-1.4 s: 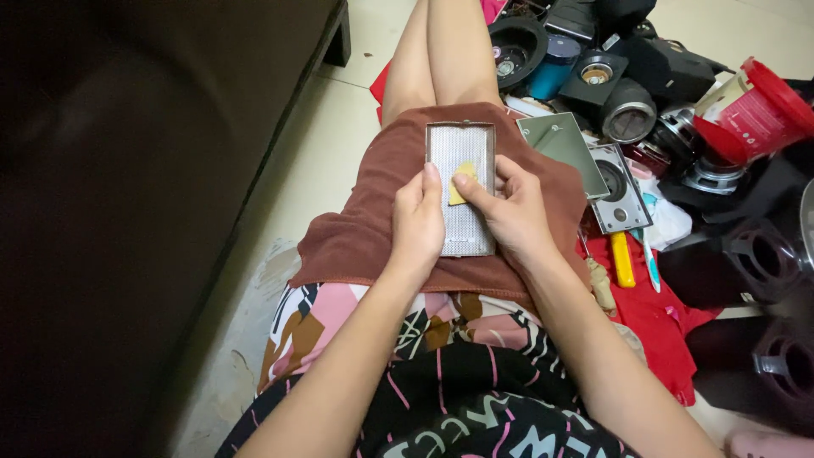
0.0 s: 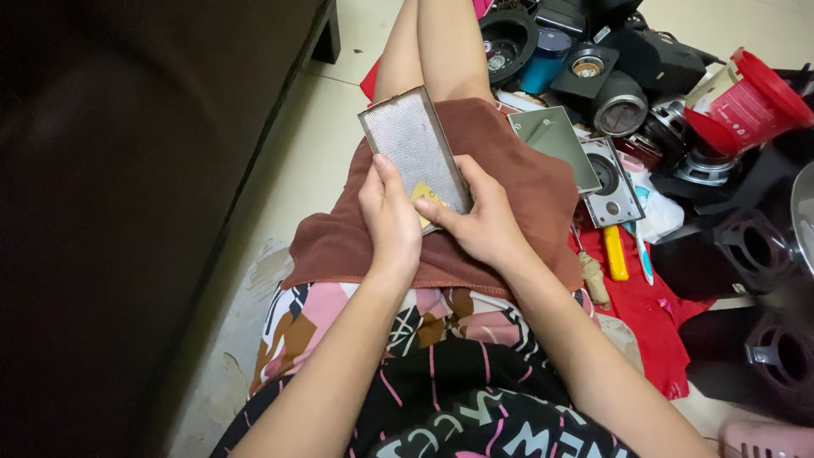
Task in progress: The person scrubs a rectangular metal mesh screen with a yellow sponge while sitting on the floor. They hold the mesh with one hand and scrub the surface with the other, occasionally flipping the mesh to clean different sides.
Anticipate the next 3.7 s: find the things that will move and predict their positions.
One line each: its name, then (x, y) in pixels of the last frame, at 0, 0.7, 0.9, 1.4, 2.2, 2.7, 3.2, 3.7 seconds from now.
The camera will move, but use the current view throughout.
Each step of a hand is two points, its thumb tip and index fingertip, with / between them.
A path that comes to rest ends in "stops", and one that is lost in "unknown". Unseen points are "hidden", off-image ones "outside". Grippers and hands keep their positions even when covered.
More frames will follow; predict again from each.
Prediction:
rectangular metal mesh screen: (415, 159) (409, 159) (411, 159) (422, 162) (436, 170) (434, 173) (439, 170) (442, 165)
small yellow sponge: (426, 202) (442, 199) (446, 201) (446, 173) (431, 212) stops
left hand: (382, 158)/(398, 140) (374, 163)/(394, 145) (374, 164)/(390, 146) (384, 159)/(414, 145) (392, 151)/(409, 148) (401, 149)/(427, 149) (405, 149)/(433, 148) (399, 150)/(435, 149)
right hand: (416, 207)/(430, 169) (431, 198)/(431, 157) (435, 200)/(434, 157) (449, 171)/(445, 182) (419, 218)/(444, 184) (417, 222)/(438, 180) (416, 226)/(439, 178) (431, 223)/(446, 175)

